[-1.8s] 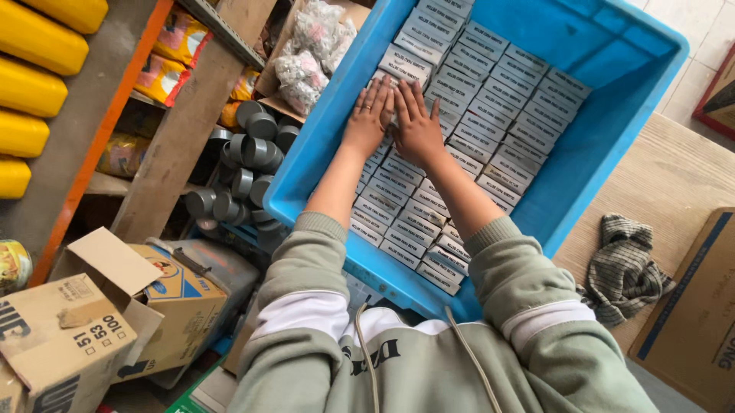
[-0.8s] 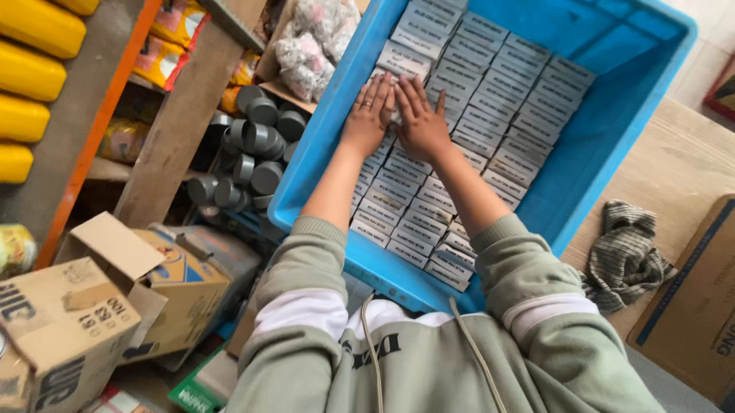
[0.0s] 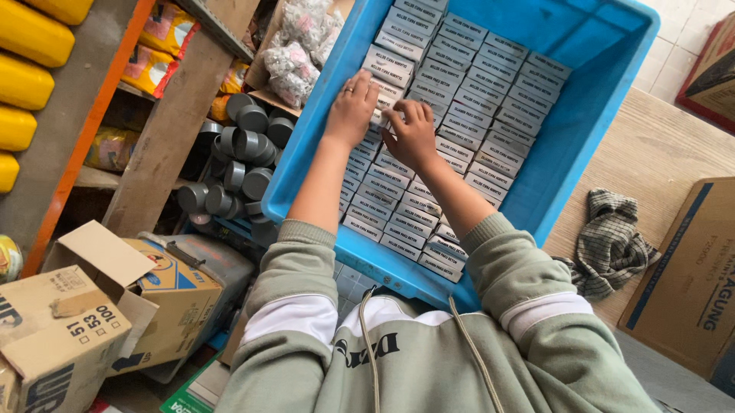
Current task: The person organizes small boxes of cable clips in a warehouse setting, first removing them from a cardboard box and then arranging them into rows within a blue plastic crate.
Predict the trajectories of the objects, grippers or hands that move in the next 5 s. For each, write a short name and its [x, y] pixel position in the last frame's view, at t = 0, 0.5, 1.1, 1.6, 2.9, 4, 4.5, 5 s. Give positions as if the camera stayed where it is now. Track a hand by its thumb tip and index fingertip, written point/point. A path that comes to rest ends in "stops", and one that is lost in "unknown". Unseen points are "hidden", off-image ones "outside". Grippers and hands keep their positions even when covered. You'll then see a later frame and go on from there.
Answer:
white and red Golden cable clip box: hidden hidden hidden hidden hidden outside [630, 281] [540, 268]
checkered cloth rag: [609, 245] [609, 245] [609, 245] [609, 245] [609, 245] [609, 245] [609, 245] [631, 249]
left hand: [372, 99]/[386, 78] [369, 105]/[378, 106] [363, 110]/[373, 99] [379, 154]/[395, 103] outside outside [606, 321]/[627, 258] [529, 296]/[551, 241]
right hand: [372, 122]/[373, 103] [374, 127]/[379, 114] [371, 142]/[390, 105] [428, 165]/[428, 123] outside outside [609, 322]/[673, 272] [575, 276]/[576, 261]

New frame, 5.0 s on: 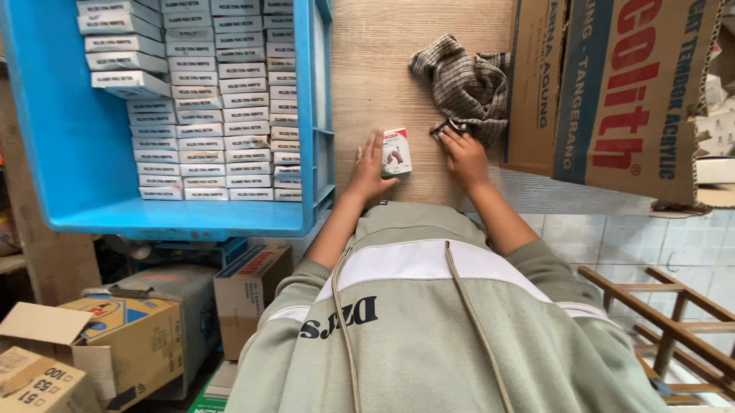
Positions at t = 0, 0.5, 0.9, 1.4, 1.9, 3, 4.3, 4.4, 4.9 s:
right hand: [434, 143]/[427, 127] [385, 172]/[374, 133] [398, 183]/[379, 148] [399, 179]/[375, 142] [415, 205]/[382, 177] [399, 200]/[377, 175] [396, 181]/[378, 153] [397, 185]/[381, 154] [422, 175]/[408, 134]

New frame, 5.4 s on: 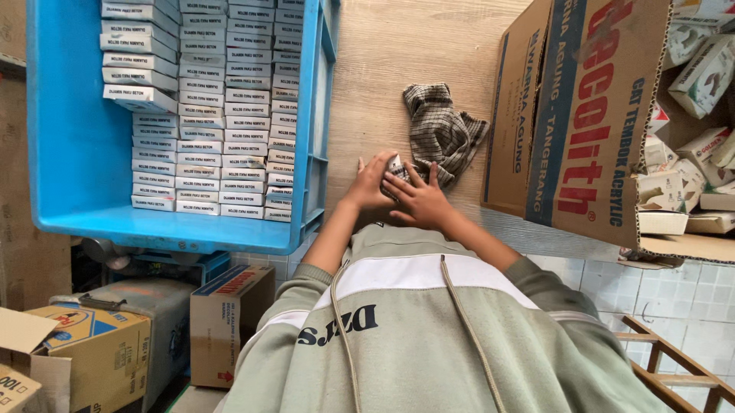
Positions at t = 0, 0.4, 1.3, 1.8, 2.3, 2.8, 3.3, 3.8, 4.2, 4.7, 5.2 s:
left hand: [400, 207]/[406, 149] [401, 208]/[408, 148] [408, 209]/[407, 145] [406, 209]/[408, 143] [397, 211]/[398, 144] [383, 210]/[387, 154] stops
right hand: [382, 214]/[374, 181] [386, 217]/[379, 176] [386, 219]/[377, 180] [389, 221]/[377, 186] [429, 151]/[423, 140] [377, 198]/[375, 158] [372, 219]/[363, 179] [373, 209]/[366, 178] [382, 207]/[372, 178] [379, 216]/[375, 176] [377, 224]/[366, 192]

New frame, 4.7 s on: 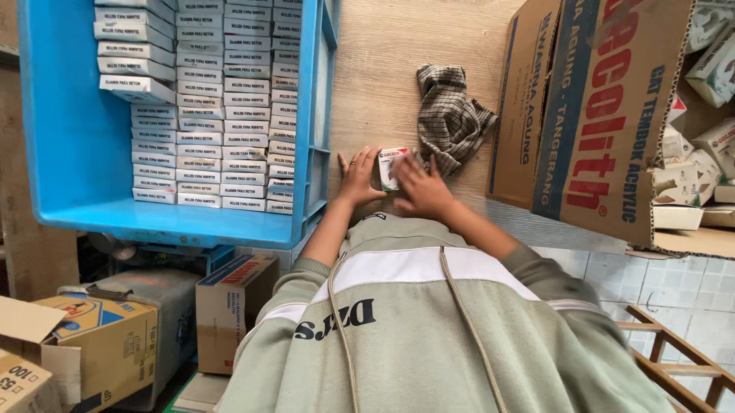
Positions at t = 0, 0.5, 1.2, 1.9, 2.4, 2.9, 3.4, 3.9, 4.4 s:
white and red Golden cable clip box: [393, 169] [394, 166] [393, 169] [400, 168] [410, 167] [408, 164] [408, 167] [399, 171] [395, 170]
left hand: [391, 201]/[388, 142] [390, 198]/[387, 142] [391, 201]/[387, 141] [416, 202]/[417, 138] [411, 201]/[419, 140] [412, 201]/[418, 140] [413, 201]/[417, 140] [399, 204]/[398, 141] [392, 201]/[390, 146]
right hand: [383, 209]/[379, 168] [381, 217]/[369, 184] [406, 205]/[387, 171] [390, 188]/[387, 157] [393, 199]/[392, 161] [396, 209]/[388, 176] [394, 198]/[392, 154] [443, 170]/[431, 148] [382, 206]/[381, 162]

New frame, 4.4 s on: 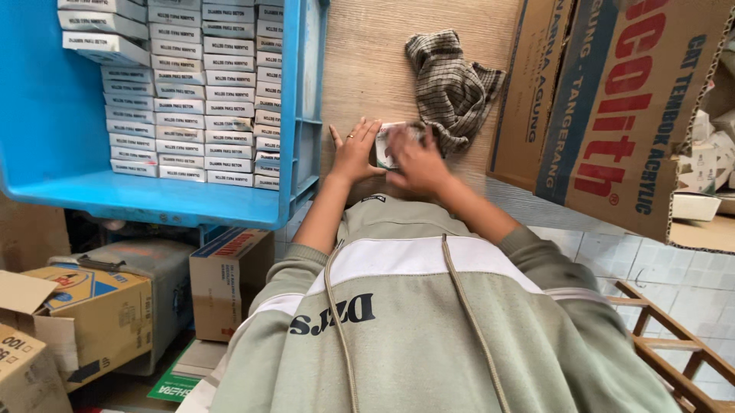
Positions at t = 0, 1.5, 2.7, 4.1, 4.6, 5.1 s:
white and red Golden cable clip box: [390, 145] [392, 147] [379, 150] [81, 80] [79, 61] [75, 59]
checkered cloth rag: [451, 89] [448, 90] [432, 96] [420, 100] stops
left hand: [387, 178]/[385, 118] [393, 180]/[381, 121] [386, 183]/[387, 122] [121, 94]/[68, 58] [136, 110]/[85, 61] [125, 87]/[64, 39]
right hand: [376, 183]/[376, 136] [404, 176]/[399, 139] [378, 190]/[372, 164] [79, 73]/[41, 45] [97, 75]/[54, 62] [103, 71]/[62, 46]

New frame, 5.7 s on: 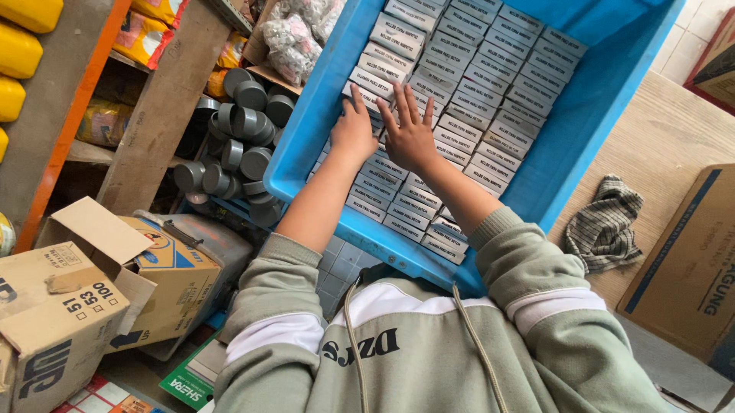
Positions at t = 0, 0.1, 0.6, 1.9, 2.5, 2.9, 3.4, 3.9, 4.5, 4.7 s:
yellowed Golden cable clip box: hidden hidden hidden outside outside outside [608, 303] [530, 257] [551, 250] [552, 251]
checkered cloth rag: [603, 226] [603, 226] [603, 226] [603, 226] [603, 226] [603, 226] [603, 226] [628, 229] stops
left hand: [379, 139]/[355, 79] [378, 140]/[353, 78] [469, 161]/[486, 102] outside outside outside [576, 327]/[611, 269] [521, 282]/[529, 235] [544, 280]/[562, 226] [542, 278]/[562, 226]
right hand: [383, 135]/[366, 90] [386, 135]/[367, 91] [505, 162]/[489, 134] outside outside outside [597, 335]/[628, 280] [576, 261]/[580, 243] [533, 287]/[547, 251] [540, 286]/[551, 249]

